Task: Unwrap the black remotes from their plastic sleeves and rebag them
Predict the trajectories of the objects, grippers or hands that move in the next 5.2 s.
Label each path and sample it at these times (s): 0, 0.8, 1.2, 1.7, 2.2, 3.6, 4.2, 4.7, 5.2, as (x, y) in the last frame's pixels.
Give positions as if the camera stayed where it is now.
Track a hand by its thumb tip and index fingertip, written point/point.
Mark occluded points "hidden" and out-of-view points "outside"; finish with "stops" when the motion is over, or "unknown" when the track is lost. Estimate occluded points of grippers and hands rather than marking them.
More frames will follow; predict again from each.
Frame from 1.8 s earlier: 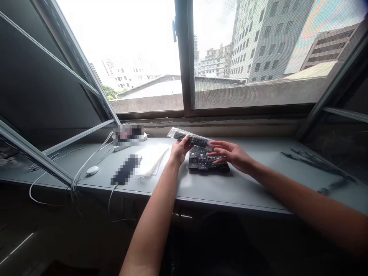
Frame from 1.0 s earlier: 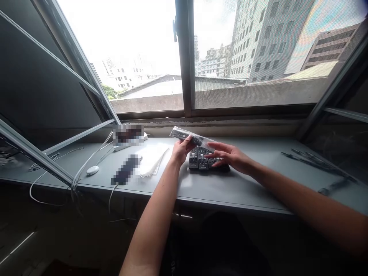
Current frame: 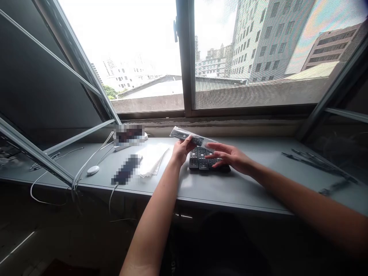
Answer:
black remote in clear plastic sleeve: (190, 137) (190, 137) (191, 137) (194, 141) (195, 143) (229, 143) (234, 160) (233, 162) (235, 163)
left hand: (192, 135)/(191, 137) (193, 136)/(193, 138) (194, 136)/(194, 138) (190, 138)/(190, 139) (195, 140)/(194, 141) (188, 136)/(191, 138) (190, 139)/(191, 142) (190, 142)/(190, 143) (181, 148)/(172, 146)
right hand: (214, 153)/(207, 145) (214, 152)/(208, 145) (215, 153)/(207, 145) (214, 151)/(209, 141) (214, 155)/(206, 152) (235, 141)/(226, 145) (244, 172)/(234, 172) (248, 177)/(234, 179) (243, 151)/(233, 156)

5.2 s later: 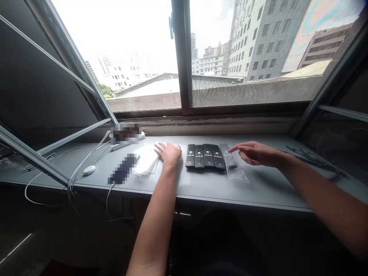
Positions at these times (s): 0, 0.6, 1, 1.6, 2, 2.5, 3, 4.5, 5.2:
clear plastic sleeve: hidden hidden hidden (151, 157) (151, 157) (160, 136) (197, 142) (203, 139) (182, 139)
left hand: (178, 146)/(170, 144) (177, 149)/(165, 146) (177, 148)/(163, 146) (177, 147)/(162, 142) (176, 148)/(163, 147) (169, 138)/(160, 126) (199, 141)/(200, 140) (182, 131)/(185, 130) (191, 135)/(196, 132)
right hand: (238, 148)/(229, 153) (237, 144)/(227, 150) (237, 144)/(227, 150) (236, 144)/(226, 151) (235, 145)/(226, 151) (235, 145)/(226, 151) (223, 157)/(217, 153) (220, 152)/(220, 149) (203, 145)/(197, 146)

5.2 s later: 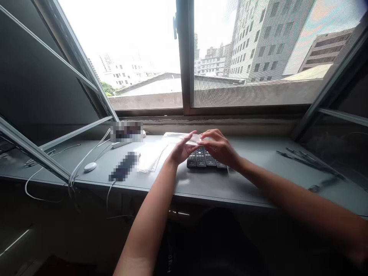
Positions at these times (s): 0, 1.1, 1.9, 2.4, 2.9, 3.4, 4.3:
clear plastic sleeve: (183, 139) (182, 138) (185, 139) (190, 140) (194, 144) (192, 143) (190, 141)
left hand: (192, 135)/(197, 132) (194, 139)/(194, 134) (196, 140)/(197, 135) (187, 135)/(192, 134) (174, 137)/(180, 135) (170, 137)/(178, 134) (183, 134)/(185, 135)
right hand: (204, 145)/(198, 145) (210, 150)/(202, 142) (209, 153)/(200, 147) (207, 155)/(200, 148) (206, 156)/(199, 152) (206, 156)/(199, 149) (207, 153)/(202, 150)

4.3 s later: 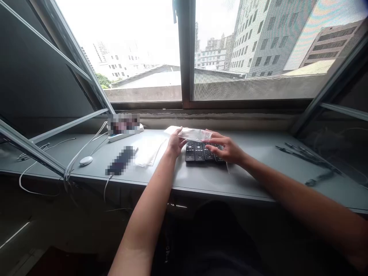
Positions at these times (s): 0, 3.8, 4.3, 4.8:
black remote control: (219, 155) (222, 127) (222, 128) (221, 131)
left hand: (182, 127)/(184, 128) (176, 127)/(178, 130) stops
right hand: (207, 147)/(201, 144) (224, 127)/(223, 126) (226, 128)/(218, 127) (224, 129)/(217, 128)

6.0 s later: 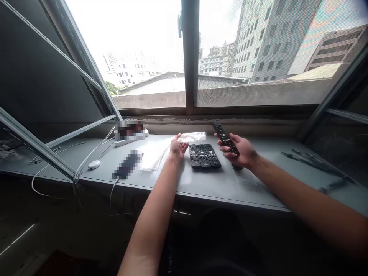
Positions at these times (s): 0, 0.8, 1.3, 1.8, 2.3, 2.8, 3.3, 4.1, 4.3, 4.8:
black remote control: (225, 140) (225, 140) (221, 136) (219, 144) (217, 138) (212, 138) (207, 142) (199, 139) stops
left hand: (181, 133)/(182, 135) (181, 133)/(183, 135) (181, 133)/(183, 135) (181, 133)/(183, 135) (184, 133)/(182, 134) (179, 134)/(179, 135) (197, 136)/(196, 135) (197, 135)/(195, 135) (197, 135)/(194, 136) (194, 135)/(192, 134)
right hand: (228, 135)/(220, 134) (228, 136)/(221, 134) (220, 141)/(223, 134) (217, 146)/(218, 143) (219, 140)/(218, 133) (218, 141)/(218, 136) (215, 143)/(215, 139) (215, 146)/(217, 143) (217, 142)/(220, 140) (216, 144)/(220, 141)

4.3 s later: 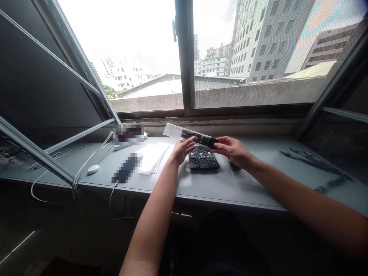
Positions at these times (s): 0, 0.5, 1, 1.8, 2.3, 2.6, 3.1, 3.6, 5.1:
clear plastic sleeve: (185, 134) (189, 134) (183, 134) (190, 136) (190, 136) (190, 136) (192, 137) (194, 137) (207, 147)
black remote control: (199, 139) (198, 140) (193, 137) (188, 136) (187, 136) (185, 136) (190, 137) (193, 136) (206, 147)
left hand: (195, 137)/(193, 138) (192, 137)/(190, 136) (187, 135)/(185, 136) (197, 140)/(196, 139) (196, 139)/(194, 139) (194, 138)/(191, 138) (199, 141)/(197, 140) (203, 144)/(202, 142) (198, 138)/(199, 138)
right hand: (215, 144)/(218, 142) (214, 145)/(218, 143) (214, 142)/(215, 143) (212, 150)/(205, 144) (214, 146)/(207, 143) (216, 140)/(212, 138) (214, 145)/(206, 141) (212, 148)/(205, 149) (211, 152)/(204, 141)

